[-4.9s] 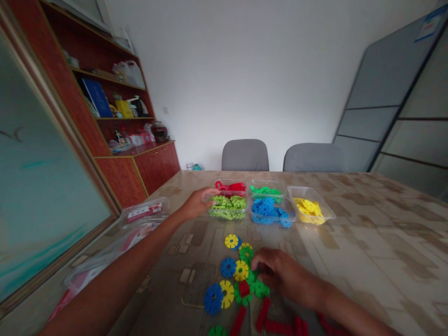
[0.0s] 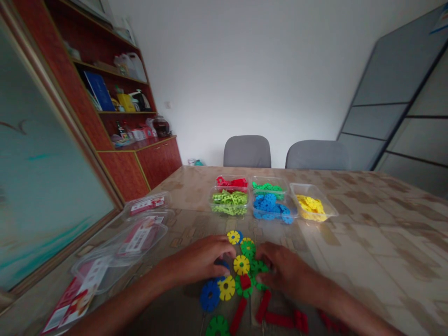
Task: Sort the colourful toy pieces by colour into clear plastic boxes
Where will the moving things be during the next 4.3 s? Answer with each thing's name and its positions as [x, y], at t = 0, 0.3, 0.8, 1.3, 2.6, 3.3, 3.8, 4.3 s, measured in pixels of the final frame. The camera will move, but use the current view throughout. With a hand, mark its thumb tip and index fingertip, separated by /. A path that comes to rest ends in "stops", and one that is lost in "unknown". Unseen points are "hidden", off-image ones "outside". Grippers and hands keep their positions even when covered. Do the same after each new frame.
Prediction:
bunch of green snowflake discs: [259, 275] [263, 273] [264, 272] [260, 256] [266, 265] [268, 263] [268, 261] [251, 264]
yellow snowflake disc: [242, 265] [242, 265] [241, 267] [227, 264] [220, 288] stops
left hand: [225, 277]/[233, 265] [229, 291]/[238, 266] [236, 297]/[248, 262] [228, 278]/[236, 266] [248, 305]/[256, 270] [248, 307]/[257, 279] [241, 293]/[247, 282] [238, 265]/[238, 260]
right hand: [264, 280]/[259, 266] [268, 283]/[264, 269] [269, 286]/[259, 270] [262, 269]/[254, 255] [275, 275]/[265, 269] [273, 270]/[267, 268] [273, 267]/[267, 268] [255, 266]/[256, 267]

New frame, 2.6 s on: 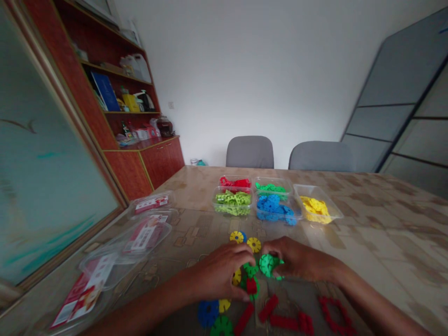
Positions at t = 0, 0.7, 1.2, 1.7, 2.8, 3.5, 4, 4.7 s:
bunch of green snowflake discs: [270, 266] [272, 263] [272, 262] [254, 264] [249, 259] [255, 244] [274, 186] hidden
left hand: [252, 305]/[260, 270] [252, 307]/[261, 279] [245, 293]/[251, 282] [242, 265]/[241, 260] [242, 265]/[247, 244] [241, 263]/[245, 233] [223, 236]/[230, 231] [236, 245]/[245, 235]
right hand: [279, 276]/[269, 270] [277, 271]/[271, 269] [277, 268]/[271, 269] [259, 267]/[259, 268] [249, 261]/[250, 262] [257, 239]/[262, 244] [276, 174]/[278, 178] [286, 262]/[279, 259]

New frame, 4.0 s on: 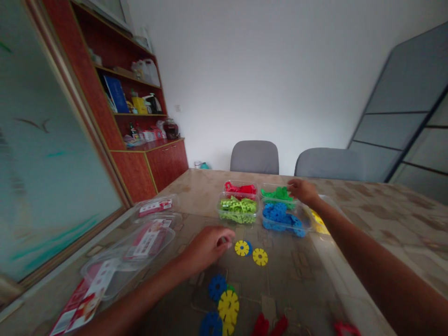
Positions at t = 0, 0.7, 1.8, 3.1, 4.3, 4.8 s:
yellow snowflake disc: [242, 247] [243, 248] hidden [226, 266] [326, 199] hidden
yellow snowflake disc: [260, 257] [260, 257] [266, 262] [245, 308] [328, 199] hidden
yellow snowflake disc: [228, 303] [228, 303] [228, 306] [245, 307] [327, 200] hidden
yellow snowflake disc: [227, 323] [227, 323] [227, 323] [243, 313] [327, 201] hidden
left hand: [228, 245]/[236, 240] [242, 256]/[251, 245] [224, 317]/[237, 302] [222, 265]/[225, 265] [240, 262]/[245, 255] [226, 257]/[232, 253]
right hand: [283, 181]/[286, 185] [296, 277]/[288, 274] [268, 271]/[269, 259] [249, 326]/[244, 301] [327, 200]/[327, 198] [326, 213]/[319, 213]

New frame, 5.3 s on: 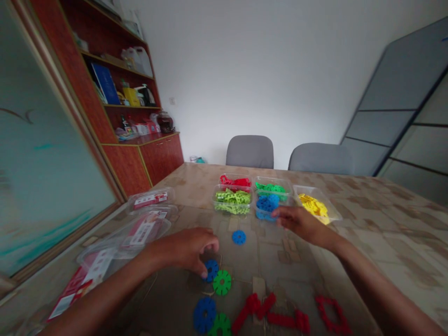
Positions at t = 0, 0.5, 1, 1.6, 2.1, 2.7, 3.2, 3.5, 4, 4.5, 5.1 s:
blue snowflake disc: [239, 237] [239, 237] [248, 244] [242, 254] [252, 225] hidden hidden hidden hidden hidden hidden
blue snowflake disc: [211, 271] [207, 290] [208, 307] [235, 250] [252, 225] hidden hidden hidden hidden hidden hidden
blue snowflake disc: [204, 314] [204, 314] [205, 320] [236, 252] [252, 225] hidden hidden hidden hidden hidden hidden
red square frame piece: [333, 315] [333, 315] [333, 315] [333, 315] [333, 315] [333, 315] [333, 315] [329, 316] [314, 316] [299, 302] [245, 188]
small red connector block: [253, 302] [253, 302] [253, 302] [253, 302] [253, 302] [253, 302] [253, 302] [253, 302] [253, 303] [250, 299] [220, 189]
small red connector block: [302, 321] [302, 321] [302, 321] [302, 321] [302, 321] [302, 321] [302, 321] [302, 321] [299, 326] [296, 303] hidden
left hand: [202, 276]/[215, 254] [204, 296]/[211, 293] [201, 320]/[209, 305] [231, 254]/[231, 245] [233, 247]/[235, 235] [224, 266]/[231, 253] [214, 299]/[225, 279] [213, 299]/[223, 278] [256, 326]/[255, 295] [255, 324]/[256, 307] [226, 194]/[225, 191]
right hand: [277, 221]/[272, 222] [241, 241]/[235, 230] [248, 245]/[251, 241] [246, 252]/[244, 248] [255, 226]/[257, 225] [284, 206]/[282, 205] [315, 289]/[296, 266] outside/[307, 295] outside/[295, 312] [300, 310]/[296, 315] [245, 193]/[244, 193]

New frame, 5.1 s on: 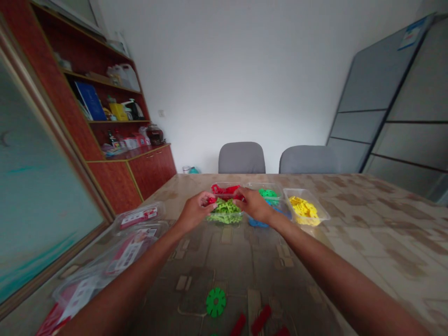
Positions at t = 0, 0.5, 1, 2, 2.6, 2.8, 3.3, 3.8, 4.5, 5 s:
red square frame piece: [235, 197] [235, 209] [233, 205] [227, 198] [225, 196] hidden hidden hidden hidden hidden
red stick piece: [238, 326] [238, 326] [238, 326] [238, 326] [238, 326] [238, 326] [238, 326] [238, 326] [240, 332] [233, 266]
red stick piece: [261, 319] [261, 319] [261, 319] [261, 319] [261, 319] [261, 319] [261, 319] [261, 319] [267, 315] [263, 273]
red stick piece: [281, 332] [281, 332] [281, 332] [281, 332] [281, 332] [281, 332] [281, 332] [281, 332] [279, 318] [270, 274]
left hand: [217, 205]/[215, 201] [212, 211]/[218, 207] [226, 212]/[222, 213] [229, 214]/[224, 216] [229, 216]/[227, 214] [230, 214]/[228, 213] [224, 190]/[223, 189] [228, 237]/[231, 236] outside/[236, 333] [229, 273]/[228, 273]
right hand: [236, 202]/[235, 202] [260, 210]/[253, 212] [230, 207]/[232, 206] [224, 201]/[223, 198] [223, 194]/[223, 191] [228, 181]/[229, 178] [252, 198]/[246, 198] [289, 313]/[269, 282] [280, 323]/[271, 318] [271, 287]/[267, 283]

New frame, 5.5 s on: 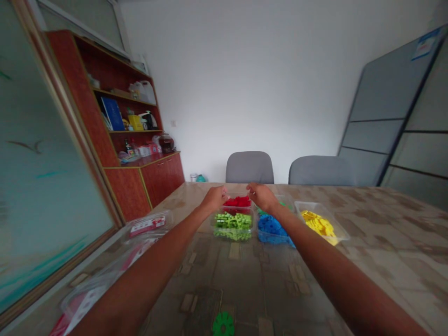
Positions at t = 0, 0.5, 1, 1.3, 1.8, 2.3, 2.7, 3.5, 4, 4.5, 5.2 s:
green snowflake disc: [223, 326] [223, 326] [218, 316] [216, 302] [217, 304] [227, 310] [255, 224] hidden hidden hidden hidden
green snowflake disc: outside outside outside outside outside [234, 300] [258, 222] hidden hidden hidden hidden
left hand: [235, 198]/[234, 193] outside/[235, 311] [212, 330]/[219, 317] [211, 302]/[218, 298] [211, 301]/[219, 299] [225, 312]/[221, 305] [228, 309]/[229, 299] [225, 295]/[232, 293] [235, 227]/[233, 225] [238, 231]/[236, 211] [241, 228]/[239, 220]
right hand: [244, 195]/[243, 189] [287, 270]/[281, 274] [269, 326]/outside outside outside [240, 321]/[238, 306] [255, 227]/[260, 232] [290, 257]/[286, 262] [279, 274]/[276, 282] [278, 270]/[273, 276] [278, 269]/[272, 277]

